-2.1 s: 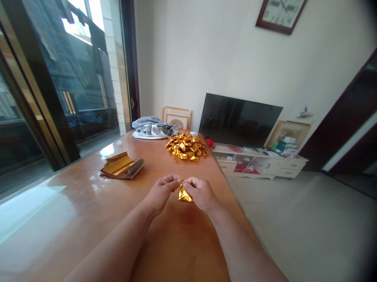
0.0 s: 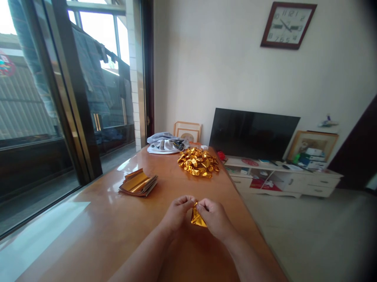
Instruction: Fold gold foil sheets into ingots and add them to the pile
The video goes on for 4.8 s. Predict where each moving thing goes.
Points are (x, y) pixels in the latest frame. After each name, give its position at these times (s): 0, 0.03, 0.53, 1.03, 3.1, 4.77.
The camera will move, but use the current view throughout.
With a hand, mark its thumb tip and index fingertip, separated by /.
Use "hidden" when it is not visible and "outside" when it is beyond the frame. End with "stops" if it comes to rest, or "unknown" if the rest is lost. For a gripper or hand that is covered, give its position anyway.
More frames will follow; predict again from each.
folded gold foil piece: (197, 218) (198, 218) (199, 216) (200, 216) (196, 218) (195, 209)
left hand: (197, 200)/(197, 206) (197, 200)/(197, 206) (192, 194)/(194, 201) (199, 200)/(198, 206) unknown
right hand: (197, 206)/(200, 214) (197, 206)/(200, 213) (199, 204)/(200, 211) (199, 204)/(201, 212) (204, 210)/(204, 215) (207, 203)/(206, 206)

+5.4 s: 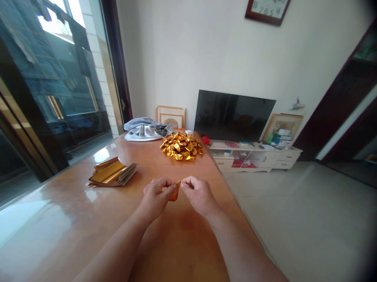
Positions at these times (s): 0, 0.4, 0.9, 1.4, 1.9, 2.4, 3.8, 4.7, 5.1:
right hand: (184, 186)/(182, 189) (181, 186)/(181, 188) (184, 186)/(185, 191) (189, 180)/(189, 185) (185, 184)/(185, 187) (182, 185)/(182, 190) (185, 184)/(185, 186) (188, 178)/(189, 183) (183, 183)/(184, 180)

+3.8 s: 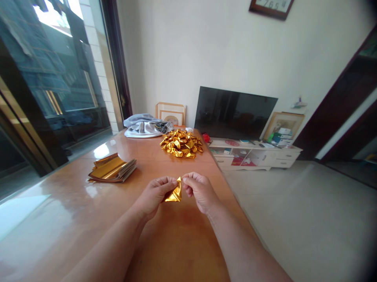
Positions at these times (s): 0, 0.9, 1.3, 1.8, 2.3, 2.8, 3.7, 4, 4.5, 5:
folded gold foil piece: (175, 193) (179, 185) (178, 189) (177, 188) (179, 184) (176, 184) (174, 184) (174, 185) (177, 187) (176, 192)
left hand: (179, 182)/(177, 189) (177, 183)/(176, 186) (177, 185)/(175, 187) (174, 183)/(171, 176) (176, 181)/(171, 178) (173, 180)/(172, 181) (174, 179)/(172, 182) (175, 178)/(172, 183) (171, 177)/(172, 176) (172, 180)/(172, 183)
right hand: (185, 180)/(185, 182) (188, 175)/(189, 180) (183, 179)/(184, 177) (183, 181)/(183, 184) (182, 180)/(182, 184) (180, 183)/(178, 187) (179, 184)/(178, 189) (178, 184)/(177, 189) (180, 182)/(180, 185) (178, 186)/(180, 189)

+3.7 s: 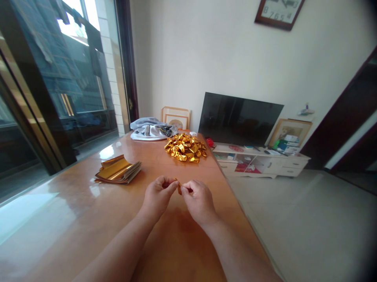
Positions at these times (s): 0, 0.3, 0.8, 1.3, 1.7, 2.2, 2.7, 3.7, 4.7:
folded gold foil piece: (179, 188) (179, 189) (182, 192) (181, 197) (182, 195) (182, 196) (182, 195) (180, 187) (182, 183)
left hand: (179, 183)/(176, 186) (180, 182)/(177, 187) (176, 181)/(177, 180) (177, 184)/(177, 187) (179, 185)/(180, 187) (178, 184)/(178, 188) (178, 182)/(177, 188) (172, 180)/(171, 182) (173, 181)/(171, 182)
right hand: (184, 188)/(183, 193) (183, 189)/(182, 194) (185, 186)/(185, 190) (183, 190)/(184, 193) (184, 189)/(185, 192) (184, 189)/(186, 192) (184, 188)/(185, 192) (191, 188)/(190, 193) (192, 187)/(194, 181)

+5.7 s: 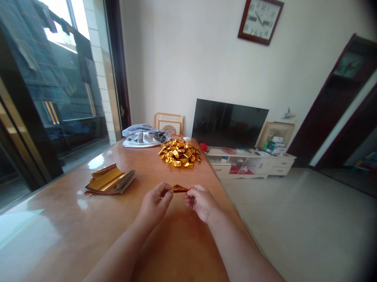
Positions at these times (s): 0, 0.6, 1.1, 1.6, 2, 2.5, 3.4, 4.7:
left hand: (173, 192)/(173, 195) (177, 194)/(177, 194) (172, 192)/(172, 185) (172, 194)/(174, 184) (171, 193)/(173, 184) (170, 193)/(173, 184) (169, 195)/(172, 185) (167, 194)/(170, 187)
right hand: (188, 194)/(189, 189) (189, 190)/(190, 192) (186, 189)/(187, 190) (184, 191)/(180, 186) (184, 192)/(179, 186) (184, 192)/(179, 186) (183, 192)/(180, 188) (182, 193)/(181, 195)

